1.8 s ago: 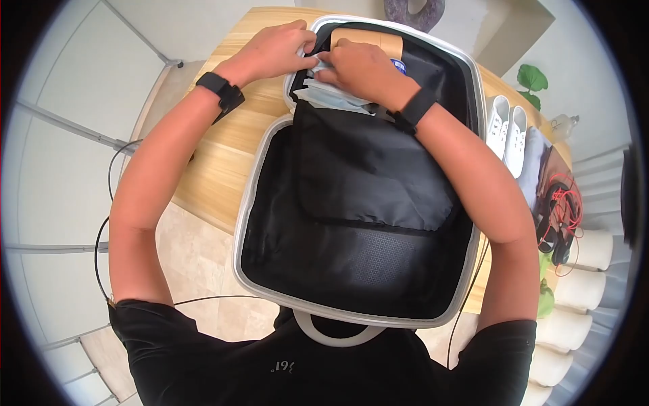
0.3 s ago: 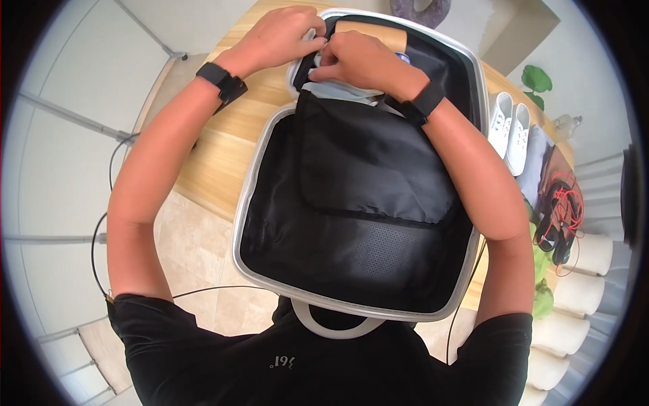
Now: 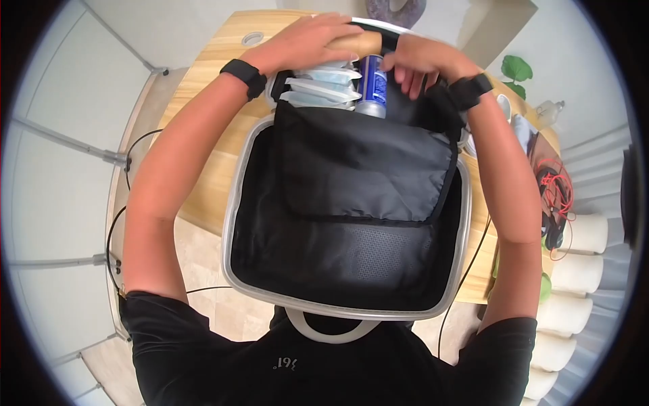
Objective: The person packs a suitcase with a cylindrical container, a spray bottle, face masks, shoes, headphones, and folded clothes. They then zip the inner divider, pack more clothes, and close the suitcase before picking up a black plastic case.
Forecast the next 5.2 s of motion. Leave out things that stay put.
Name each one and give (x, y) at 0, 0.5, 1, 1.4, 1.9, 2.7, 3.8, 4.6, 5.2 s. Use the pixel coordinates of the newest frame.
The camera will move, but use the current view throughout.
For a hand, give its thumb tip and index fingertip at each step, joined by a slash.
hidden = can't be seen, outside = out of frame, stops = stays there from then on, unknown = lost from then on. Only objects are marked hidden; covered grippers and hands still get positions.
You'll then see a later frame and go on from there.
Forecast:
frosted glass perfume bottle: (548, 113) (548, 113) (548, 110) (548, 109) (454, 26) (389, 68) (391, 51) (385, 60) (385, 57)
left hand: (350, 54)/(355, 26) (363, 65)/(373, 29) (370, 71)/(373, 28) (369, 71)/(369, 28) (369, 73)/(364, 31) (367, 73)/(362, 32) (359, 58)/(361, 25) (369, 60)/(373, 34) (372, 62)/(373, 40)
right hand: (383, 63)/(404, 78) (369, 82)/(371, 95) (555, 54)/(560, 62) (537, 109)/(542, 116) (462, 36)/(465, 22) (386, 58)/(390, 56) (401, 64)/(401, 51) (396, 67)/(400, 60) (386, 62)/(389, 58)

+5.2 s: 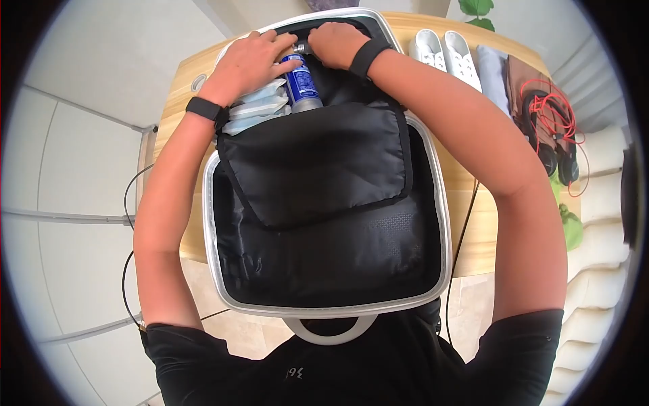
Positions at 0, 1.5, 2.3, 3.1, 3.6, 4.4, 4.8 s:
blue spray can: (300, 83) (300, 83) (300, 83) (300, 83) (298, 86) (302, 86) (318, 39)
frosted glass perfume bottle: (312, 49) (311, 42) (316, 51) (356, 83) (349, 77) (334, 66) (334, 66)
right hand: (316, 53)/(319, 47) (337, 47)/(309, 30) (350, 57)/(314, 33) (347, 72)/(351, 55) (293, 82)/(319, 94) (278, 93)/(319, 97) (334, 47)/(344, 27)

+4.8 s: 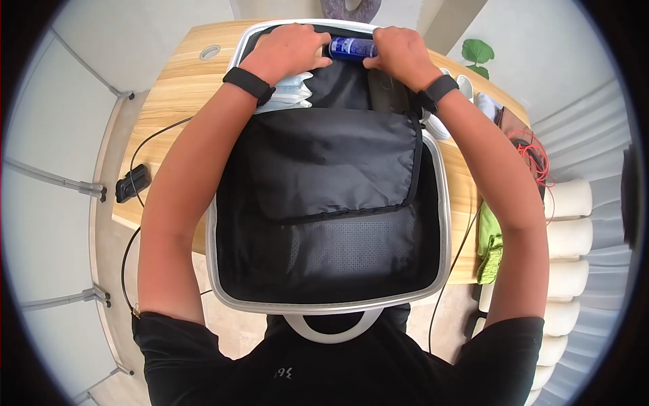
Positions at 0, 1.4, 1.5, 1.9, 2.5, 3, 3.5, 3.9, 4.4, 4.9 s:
blue spray can: (354, 48) (363, 29) (363, 26) (363, 32) (367, 41) (367, 48) (365, 49) (362, 49) (352, 47) (352, 47)
frosted glass perfume bottle: (386, 91) (384, 98) (385, 95) (401, 88) (408, 87) (405, 89) (398, 94) (396, 90) (398, 87) (380, 89)
left hand: (329, 59)/(322, 41) (346, 47)/(349, 18) (347, 43)/(348, 15) (345, 47)/(349, 21) (341, 53)/(353, 31) (342, 55)/(362, 32) (339, 55)/(341, 40) (337, 53)/(334, 41) (318, 48)/(312, 32) (294, 31)/(284, 35)
right hand: (367, 61)/(382, 46) (361, 89)/(372, 70) (363, 81)/(370, 65) (385, 68)/(397, 64) (396, 63)/(408, 68) (383, 58)/(406, 46) (384, 72)/(394, 55) (391, 85)/(407, 52) (385, 90)/(410, 62) (449, 80)/(467, 86)

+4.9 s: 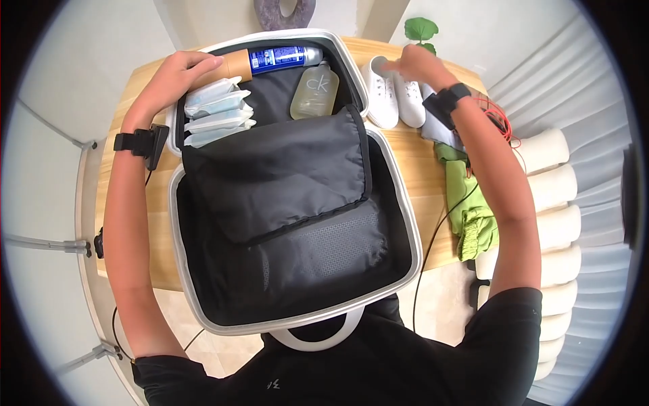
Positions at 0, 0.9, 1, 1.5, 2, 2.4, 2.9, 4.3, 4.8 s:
frosted glass perfume bottle: (315, 92) (329, 91) (330, 91) (332, 88) (328, 94) (331, 88) stops
pair of white shoes: (393, 98) (393, 98) (393, 98) (393, 98) (393, 98) (393, 98) (401, 61) (270, 91) (274, 90)
left hand: (219, 57)/(214, 62) (332, 53)/(311, 97) (330, 52)/(307, 97) (328, 56)/(319, 97) (336, 70)/(312, 115) (340, 123)/(298, 122) (213, 75)/(217, 84) (243, 122)/(235, 117) (262, 138)/(247, 126)
right hand: (387, 65)/(408, 67) (339, 62)/(357, 79) (338, 63)/(355, 80) (331, 70)/(347, 72) (320, 77)/(337, 71) (373, 51)/(390, 52) (400, 38)/(406, 36) (303, 85)/(314, 90) (305, 86)/(308, 95)

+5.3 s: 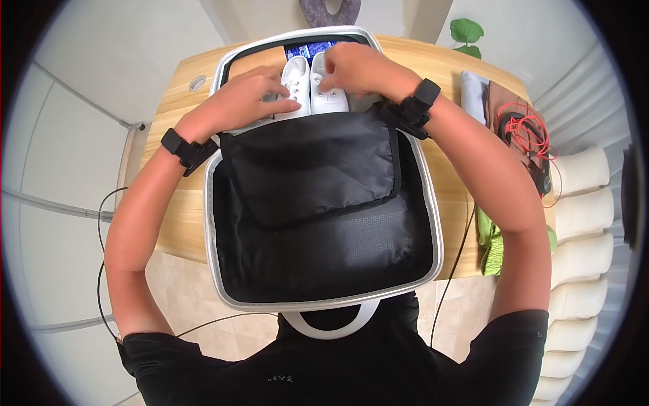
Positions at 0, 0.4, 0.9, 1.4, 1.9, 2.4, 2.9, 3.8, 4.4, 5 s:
black headphones with red cable: (525, 140) (525, 140) (525, 140) (521, 143) (542, 105) hidden (301, 52) (316, 72) (316, 78) (314, 80)
left hand: (296, 106)/(285, 97) (287, 117)/(289, 97) (234, 121)/(242, 104) (239, 130)/(244, 111) (234, 124)/(239, 107) (238, 126)/(238, 107) (238, 127)/(238, 107) (228, 99)/(228, 73) (304, 80)/(297, 43) (305, 93)/(296, 57)
right hand: (330, 90)/(339, 85) (330, 107)/(335, 92) (551, 133)/(557, 127) (531, 131)/(536, 133) (559, 76)/(563, 85) unknown

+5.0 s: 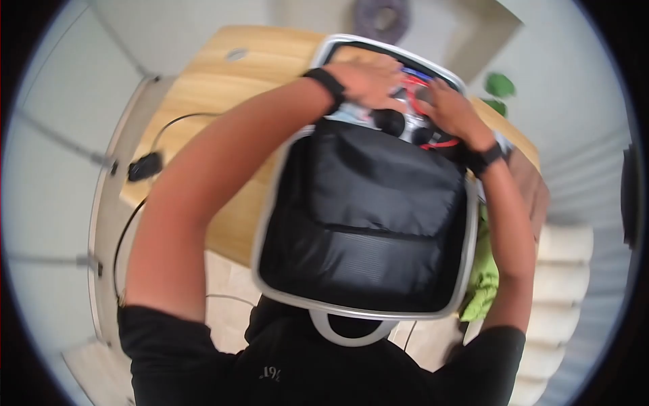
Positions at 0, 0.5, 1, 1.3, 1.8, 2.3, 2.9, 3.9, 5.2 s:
black headphones with red cable: (410, 106) (414, 106) (417, 109) (425, 111) (424, 111) (438, 114) (438, 114) (438, 114) hidden
black fabric suitcase divider: (385, 181) (385, 181) (385, 181) (385, 181) (385, 181) (383, 185) (401, 149) (387, 193) (396, 98)
left hand: (403, 114)/(400, 77) (399, 110)/(403, 76) (390, 115)/(401, 80) (370, 106)/(384, 71) (335, 122)/(344, 95) (308, 196)/(337, 169) (319, 108)/(333, 105) (289, 195)/(333, 156) (363, 42)/(340, 47)
right hand: (417, 102)/(430, 86) (411, 135)/(434, 91) (430, 132)/(434, 97) (481, 115)/(479, 107) (447, 153)/(446, 150) (464, 199)/(472, 199) (502, 167)/(490, 159) (484, 228)/(478, 218) (455, 93)/(458, 99)

